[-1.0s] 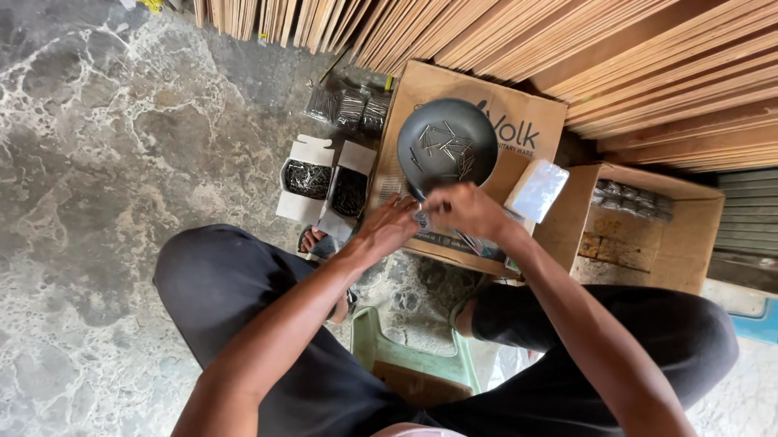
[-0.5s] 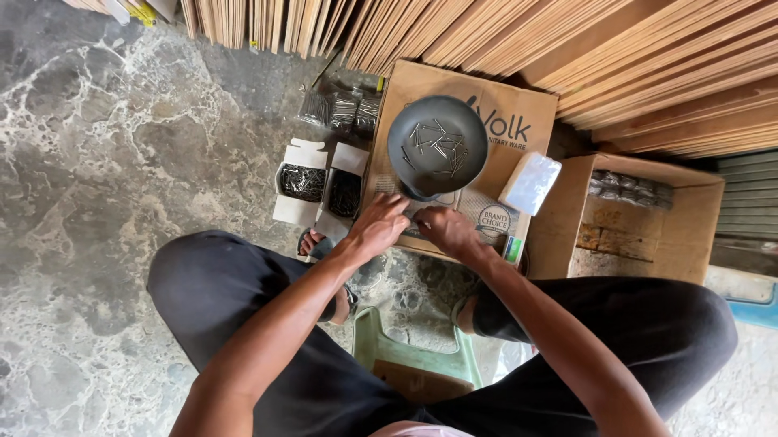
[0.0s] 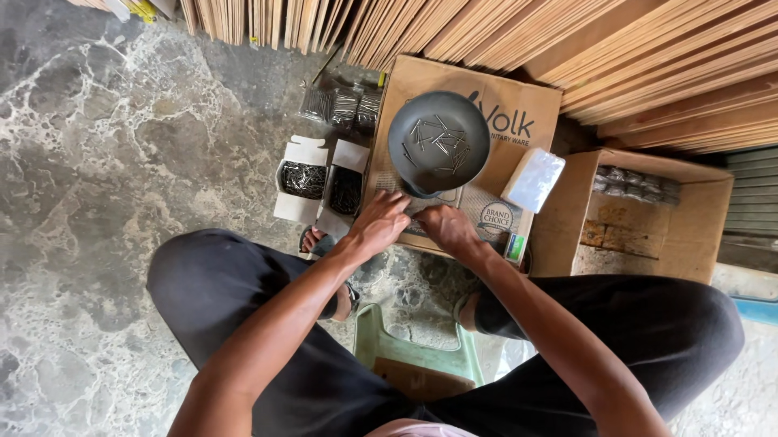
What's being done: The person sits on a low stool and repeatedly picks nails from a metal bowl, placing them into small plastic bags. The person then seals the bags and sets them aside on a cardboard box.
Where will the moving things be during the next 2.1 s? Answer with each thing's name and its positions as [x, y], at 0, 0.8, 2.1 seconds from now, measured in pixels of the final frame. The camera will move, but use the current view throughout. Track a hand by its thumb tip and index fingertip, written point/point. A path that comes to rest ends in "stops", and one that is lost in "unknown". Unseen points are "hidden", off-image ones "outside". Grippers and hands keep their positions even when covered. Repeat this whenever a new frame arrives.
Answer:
right hand: [419, 223]/[418, 224] [422, 225]/[419, 226] [421, 180]/[428, 173]

